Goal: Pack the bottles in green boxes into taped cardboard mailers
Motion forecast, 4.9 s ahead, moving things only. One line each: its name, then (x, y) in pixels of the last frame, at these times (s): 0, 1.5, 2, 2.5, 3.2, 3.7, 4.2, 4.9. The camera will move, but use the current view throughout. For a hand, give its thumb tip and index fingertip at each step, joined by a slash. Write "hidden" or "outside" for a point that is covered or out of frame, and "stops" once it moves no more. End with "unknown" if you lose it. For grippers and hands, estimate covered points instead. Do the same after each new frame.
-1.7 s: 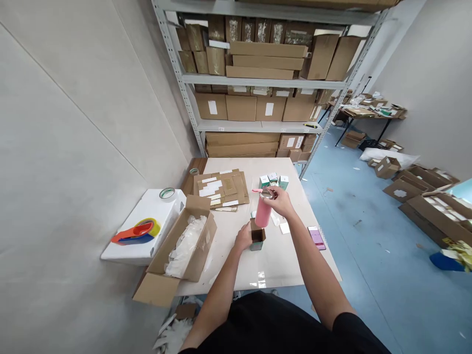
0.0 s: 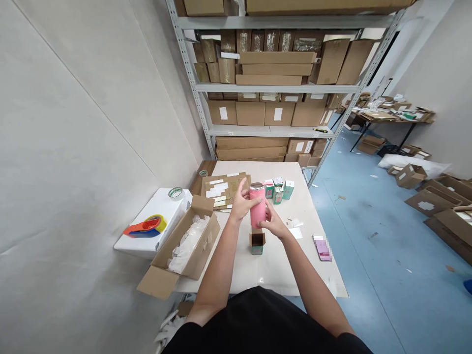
pink bottle with silver lid: (257, 206) (258, 208) (256, 212) (256, 218) (257, 234) (257, 240) hidden hidden
left hand: (262, 197)/(245, 177) (261, 204)/(242, 185) (256, 200)/(247, 186) (256, 212)/(254, 199) (259, 239)/(260, 227) (257, 240)/(256, 230) (258, 239)/(255, 232) (259, 246)/(258, 238)
right hand: (256, 222)/(263, 196) (254, 221)/(270, 197) (254, 225)/(267, 199) (258, 232)/(264, 209) (262, 238)/(264, 243) (263, 239)/(264, 242) (259, 245)/(261, 238) (263, 245)/(261, 239)

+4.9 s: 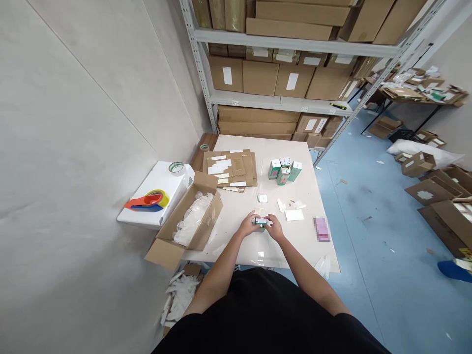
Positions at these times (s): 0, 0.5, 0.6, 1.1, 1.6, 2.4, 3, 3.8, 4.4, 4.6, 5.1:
green box with white lid: (260, 223) (260, 222) (261, 223) (258, 223) (254, 224) (246, 202) (247, 197) (256, 199) stops
orange and blue tape dispenser: (150, 202) (150, 202) (150, 202) (150, 202) (150, 202) (150, 202) (150, 202) (153, 206) (206, 190) (231, 191) (283, 220)
left hand: (261, 226)/(261, 219) (258, 226)/(261, 219) (258, 225)/(260, 219) (256, 231)/(260, 222) (258, 237)/(259, 221) (240, 210)/(240, 197) (219, 201)/(220, 187) (120, 225)/(120, 215) (164, 205)/(162, 198) (194, 200)/(192, 193) (258, 208)/(256, 198)
right hand: (265, 225)/(264, 219) (267, 226)/(265, 221) (267, 226)/(264, 221) (269, 230)/(263, 223) (269, 238)/(262, 222) (245, 209)/(243, 198) (230, 201)/(231, 193) (151, 213)/(151, 211) (204, 198)/(203, 195) (229, 201)/(229, 198) (282, 228)/(281, 224)

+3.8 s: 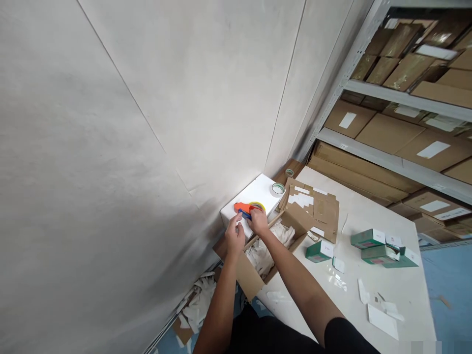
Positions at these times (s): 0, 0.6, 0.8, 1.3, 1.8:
orange and blue tape dispenser: (250, 210) (312, 229) (337, 247) (375, 317) hidden
left hand: (239, 223)/(242, 213) (284, 229)/(282, 220) (312, 241)/(309, 231) (383, 300)/(381, 283) (398, 320)/(397, 303)
right hand: (248, 218)/(248, 215) (309, 239)/(309, 234) (335, 258)/(334, 254) (373, 330)/(372, 322) unknown

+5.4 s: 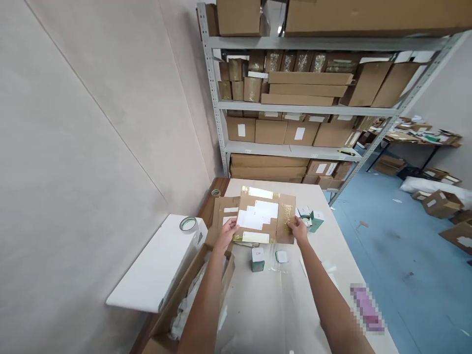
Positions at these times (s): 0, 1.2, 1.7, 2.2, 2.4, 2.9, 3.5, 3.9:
brown cardboard mailer with white labels: (264, 215) (294, 309) (304, 315) (307, 318) (307, 319) (303, 314) (303, 318) (306, 318)
left hand: (240, 225)/(240, 220) (265, 306)/(253, 286) (281, 316)/(269, 295) (283, 325)/(275, 306) (281, 324)/(275, 307) (276, 322)/(274, 308) (274, 312)/(262, 288) (276, 307)/(276, 280)

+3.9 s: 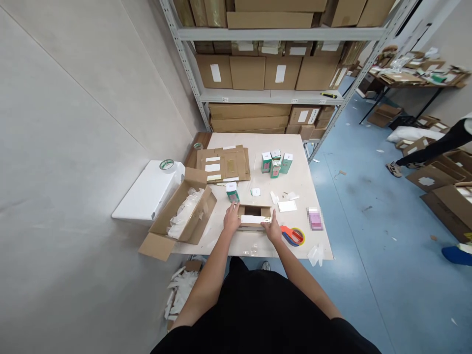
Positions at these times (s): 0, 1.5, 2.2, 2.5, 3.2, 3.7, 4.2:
orange and blue tape dispenser: (293, 236) (293, 236) (292, 232) (294, 234) (309, 234) (297, 206) (290, 208)
brown cardboard mailer with white labels: (254, 217) (252, 217) (252, 218) (252, 218) (253, 218) (253, 218) (265, 223)
right hand: (263, 221)/(275, 210) (262, 223)/(268, 212) (289, 230)/(293, 223) (288, 239)/(289, 230) (306, 241)/(304, 237) (296, 214)/(294, 210) (286, 215)/(291, 217)

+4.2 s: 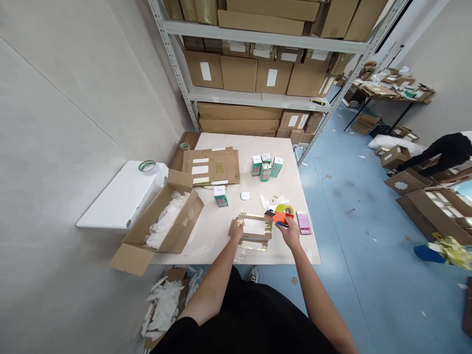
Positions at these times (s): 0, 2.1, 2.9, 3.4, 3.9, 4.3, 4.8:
orange and blue tape dispenser: (280, 215) (256, 225) (256, 225) (255, 225) stops
right hand: (277, 222)/(282, 224) (257, 232)/(259, 231) (257, 233)/(258, 231) (256, 232)/(257, 230) (255, 232)/(257, 230) (255, 232)/(256, 230) (255, 227)/(255, 219)

